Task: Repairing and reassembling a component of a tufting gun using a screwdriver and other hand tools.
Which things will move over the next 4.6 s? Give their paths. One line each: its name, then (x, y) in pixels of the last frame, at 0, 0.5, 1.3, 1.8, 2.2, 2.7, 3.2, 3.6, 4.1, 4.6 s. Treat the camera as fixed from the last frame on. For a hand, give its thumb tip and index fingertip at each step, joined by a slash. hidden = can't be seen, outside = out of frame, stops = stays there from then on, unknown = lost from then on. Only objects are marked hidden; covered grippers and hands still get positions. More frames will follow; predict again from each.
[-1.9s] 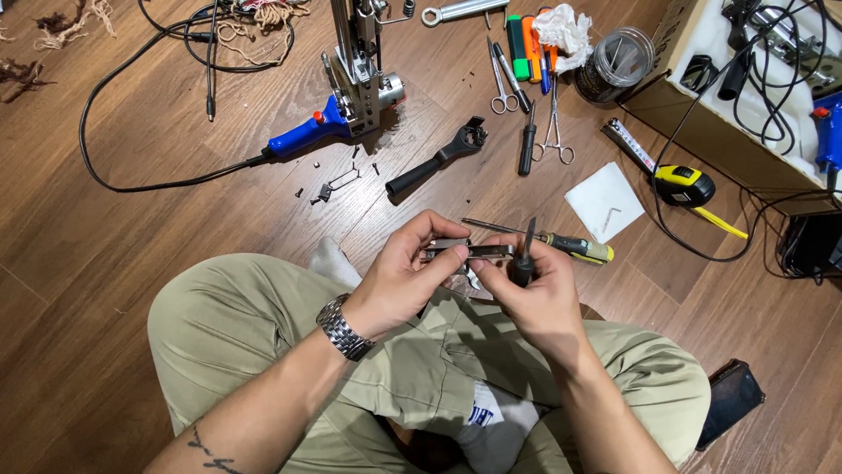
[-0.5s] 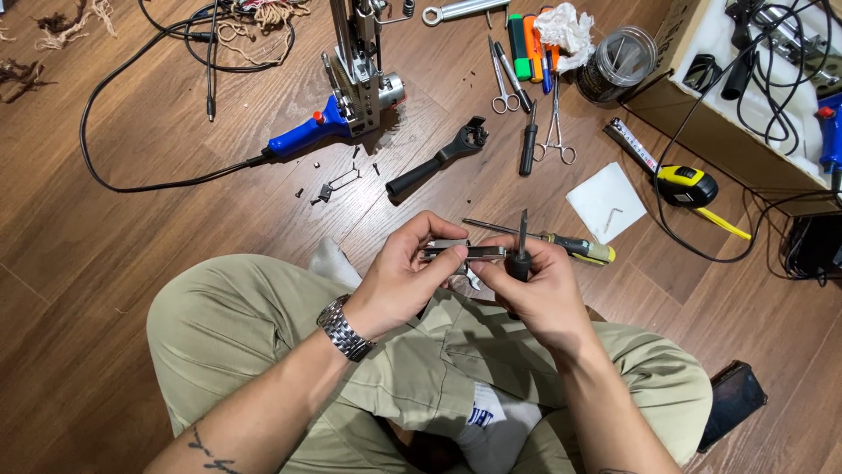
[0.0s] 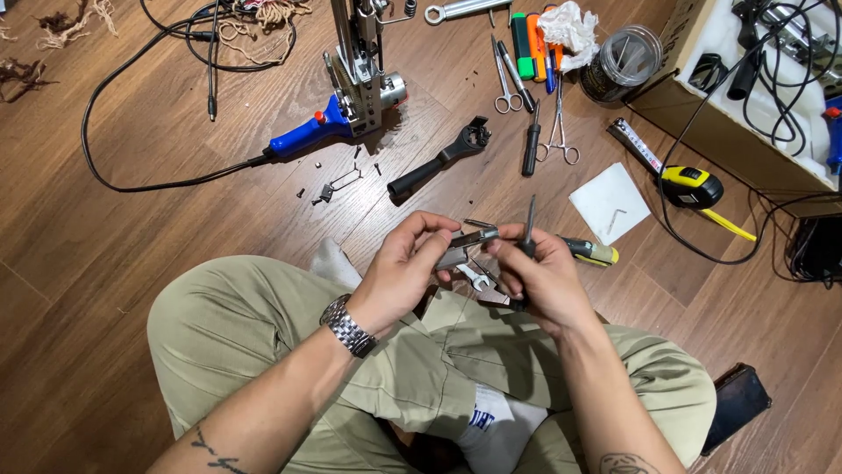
metal slide bar assembly with white block: (463, 244) (451, 221) (492, 208) (501, 216) (502, 218) (504, 217) (504, 218) (507, 206) (512, 194) (491, 183)
black-handled screwdriver: (526, 248) (513, 204) (550, 187) (551, 185) (557, 184) (565, 183) (565, 183) (584, 184) (493, 237) (591, 181)
left hand: (445, 238)/(455, 228) (436, 221)/(442, 208) (491, 203)/(486, 198) (498, 216)/(497, 206) (495, 220)/(499, 208) (495, 216)/(500, 208) (496, 216)/(504, 208) (486, 161)/(502, 196) (448, 144)/(502, 190) (446, 134)/(484, 175)
right hand: (494, 247)/(494, 235) (499, 216)/(496, 208) (517, 195)/(518, 173) (518, 193)/(521, 180) (531, 192)/(527, 180) (531, 184)/(534, 174) (531, 183)/(534, 173) (540, 170)/(556, 148) (482, 228)/(476, 221) (559, 169)/(559, 168)

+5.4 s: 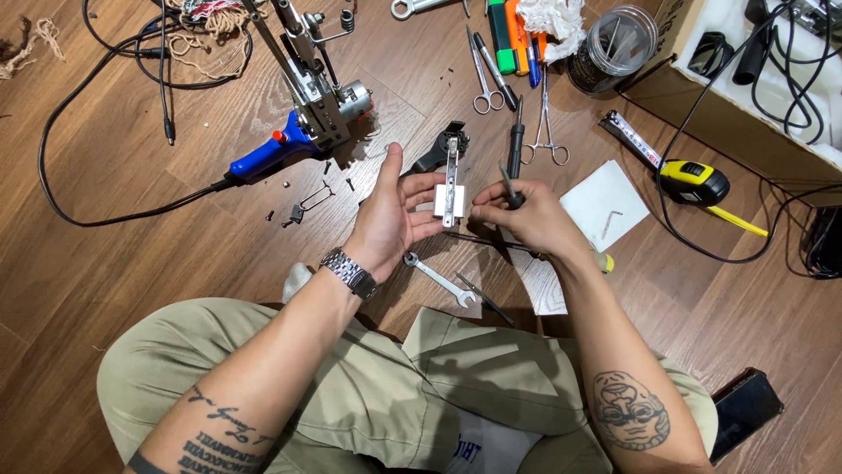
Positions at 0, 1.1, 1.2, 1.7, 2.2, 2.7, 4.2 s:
metal slide bar assembly with white block: (450, 190) (450, 189) (449, 190) (440, 186) (440, 188) (446, 194) (458, 228)
black-handled screwdriver: (514, 198) (497, 209) (496, 210) (490, 294) (495, 285) (513, 220) hidden
left hand: (389, 145)/(446, 177) (390, 143)/(446, 176) (389, 144)/(446, 176) (381, 142)/(436, 171) (382, 142)/(436, 172) (390, 147)/(442, 180) (458, 243)/(455, 224)
right hand: (473, 219)/(478, 205) (480, 230)/(475, 217) (477, 229)/(472, 217) (484, 313)/(491, 287) (490, 289)/(500, 281) (515, 218)/(512, 196) (484, 194)/(482, 181)

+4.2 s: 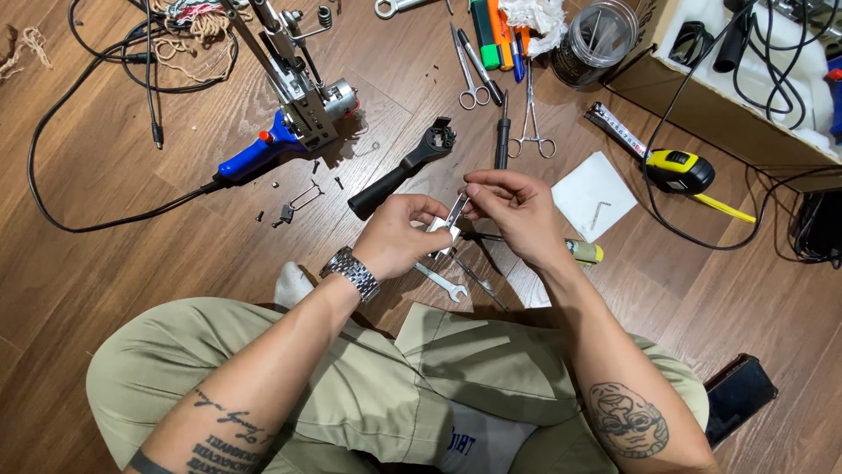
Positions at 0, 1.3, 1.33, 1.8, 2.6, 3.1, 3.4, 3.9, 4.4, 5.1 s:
metal slide bar assembly with white block: (449, 222) (440, 203) (440, 203) (439, 202) (440, 199) (439, 197) (440, 197) (438, 196) (441, 188) (445, 188)
thin flat metal blade piece: (478, 279) (478, 279) (478, 279) (478, 279) (461, 257) (495, 217) (483, 199) (474, 215) (499, 219) (479, 233)
left hand: (449, 237)/(446, 219) (438, 219)/(434, 202) (438, 218)/(434, 201) (437, 214)/(433, 196) (424, 197)/(439, 194) (426, 194)/(440, 192) (427, 194)/(439, 193) (429, 193)/(440, 192) (428, 199)/(438, 180) (432, 200)/(438, 178)
right hand: (473, 188)/(470, 176) (478, 192)/(479, 184) (478, 194)/(478, 185) (475, 240)/(475, 237) (459, 264)/(466, 254) (504, 190)/(496, 180) (476, 214)/(477, 203) (467, 222)/(472, 219) (470, 225)/(473, 211) (452, 237)/(450, 222)

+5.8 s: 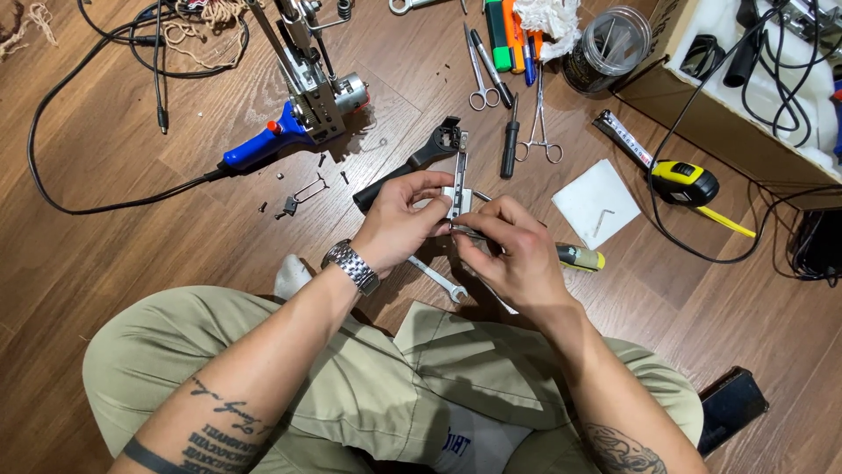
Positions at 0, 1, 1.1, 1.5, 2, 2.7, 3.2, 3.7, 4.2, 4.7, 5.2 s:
metal slide bar assembly with white block: (459, 188) (464, 190) (465, 190) (464, 190) (437, 168) (434, 169) (437, 173) (440, 177) (442, 177) (443, 183) (446, 192)
thin flat metal blade piece: (475, 234) (477, 240) (477, 241) (479, 246) (447, 252) (464, 267) stops
left hand: (446, 201)/(451, 179) (453, 204)/(457, 181) (452, 203)/(457, 181) (450, 204)/(456, 182) (424, 169)/(429, 161) (425, 167)/(428, 163) (429, 172)/(435, 167) (435, 173)/(435, 170) (438, 172)/(435, 171) (445, 185)/(438, 176) (447, 193)/(440, 186)
right hand: (461, 237)/(458, 225) (462, 248)/(459, 226) (462, 248)/(458, 228) (464, 249)/(459, 234) (455, 257)/(449, 251) (457, 219)/(452, 209) (449, 217)/(449, 207) (449, 215)/(450, 205) (452, 214)/(451, 206) (453, 215)/(454, 209) (461, 216)/(459, 209)

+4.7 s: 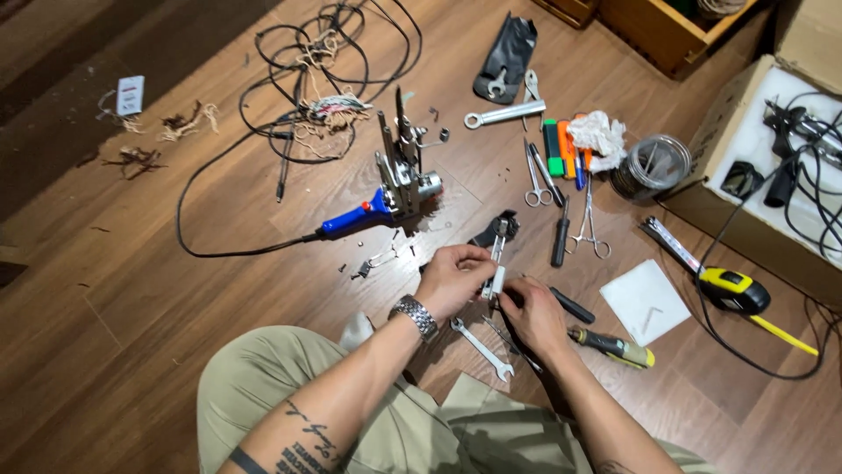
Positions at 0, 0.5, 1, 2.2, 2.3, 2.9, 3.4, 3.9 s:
metal slide bar assembly with white block: (496, 266) (498, 274) (506, 278) (515, 281) (518, 280) (518, 285) stops
left hand: (498, 268)/(491, 260) (499, 275)/(492, 268) (502, 278)/(497, 271) (513, 289)/(504, 275) (513, 291)/(504, 277) (513, 293)/(506, 280) (510, 303)/(506, 285) (510, 309)/(508, 291)
right hand: (500, 296)/(501, 290) (508, 297)/(505, 291) (519, 286)/(519, 279) (527, 283)/(526, 274) (529, 284)/(524, 275) (525, 286)/(518, 279) stops

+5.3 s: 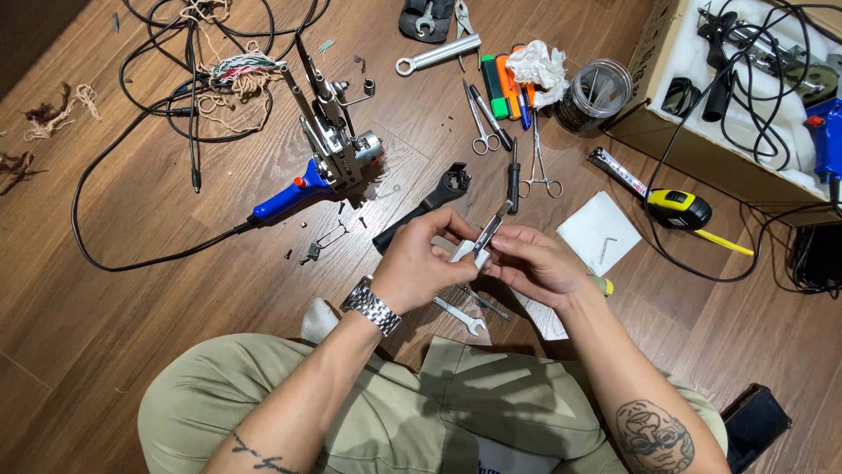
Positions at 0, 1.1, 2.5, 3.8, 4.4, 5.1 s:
metal slide bar assembly with white block: (482, 242) (479, 241) (445, 244) (446, 239) (450, 237) (465, 249)
left hand: (476, 263)/(470, 244) (471, 261)/(469, 243) (442, 254)/(429, 234) (440, 251)/(433, 237) (448, 242)/(437, 229) (462, 254)/(457, 239)
right hand: (498, 240)/(484, 238) (491, 245)/(479, 242) (482, 247)/(483, 242) (473, 247)/(468, 240) (466, 252)/(461, 237) (478, 225)/(479, 211)

